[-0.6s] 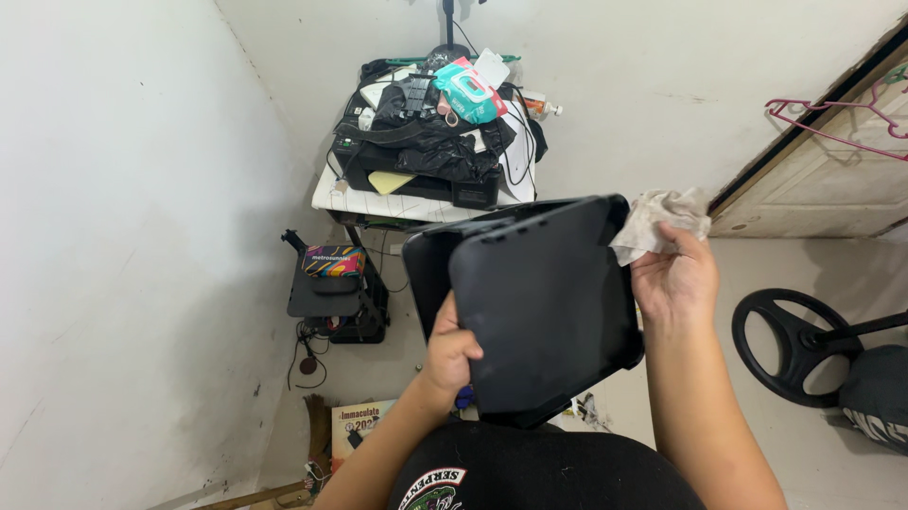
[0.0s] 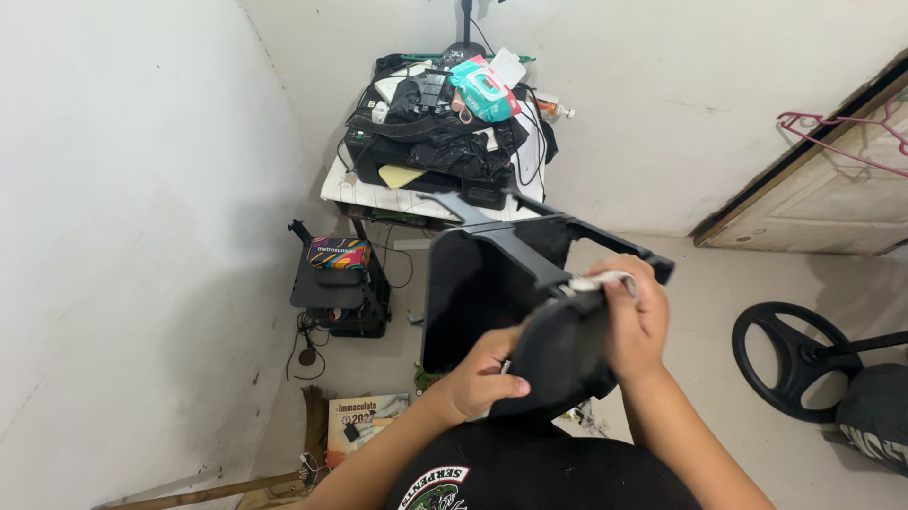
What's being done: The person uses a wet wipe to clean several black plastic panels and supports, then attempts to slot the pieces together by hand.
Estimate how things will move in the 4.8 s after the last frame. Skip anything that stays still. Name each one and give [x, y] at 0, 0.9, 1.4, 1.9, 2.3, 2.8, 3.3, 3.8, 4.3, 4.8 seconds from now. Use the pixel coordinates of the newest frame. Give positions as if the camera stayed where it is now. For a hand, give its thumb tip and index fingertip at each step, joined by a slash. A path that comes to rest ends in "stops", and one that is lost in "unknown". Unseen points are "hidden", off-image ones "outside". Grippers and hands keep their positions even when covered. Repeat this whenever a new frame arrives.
black plastic shelf rack: [532, 305] [551, 270] [536, 272] [537, 269] [540, 271] [540, 275] [542, 275] [549, 277] [562, 253] [510, 239]
crumpled white wet wipe: [603, 282] [734, 360] [698, 289] [689, 307] [696, 309] [700, 316] [704, 320] [702, 322] [708, 316] [653, 299]
left hand: [519, 386]/[560, 335] [595, 333]/[585, 301] [597, 347]/[585, 313] [598, 356]/[587, 320] [596, 350]/[585, 316] [601, 353]/[587, 318] [602, 353]/[589, 317] [615, 361]/[600, 328] [485, 324]/[550, 244] [465, 257]/[518, 243]
right hand: [614, 280]/[597, 278] [783, 363]/[725, 347] [717, 299]/[692, 301] [653, 318]/[676, 295] [659, 322]/[681, 298] [662, 324]/[688, 302] [665, 326]/[691, 308] [661, 327]/[687, 311] [668, 316]/[694, 303] [632, 297]/[643, 278]

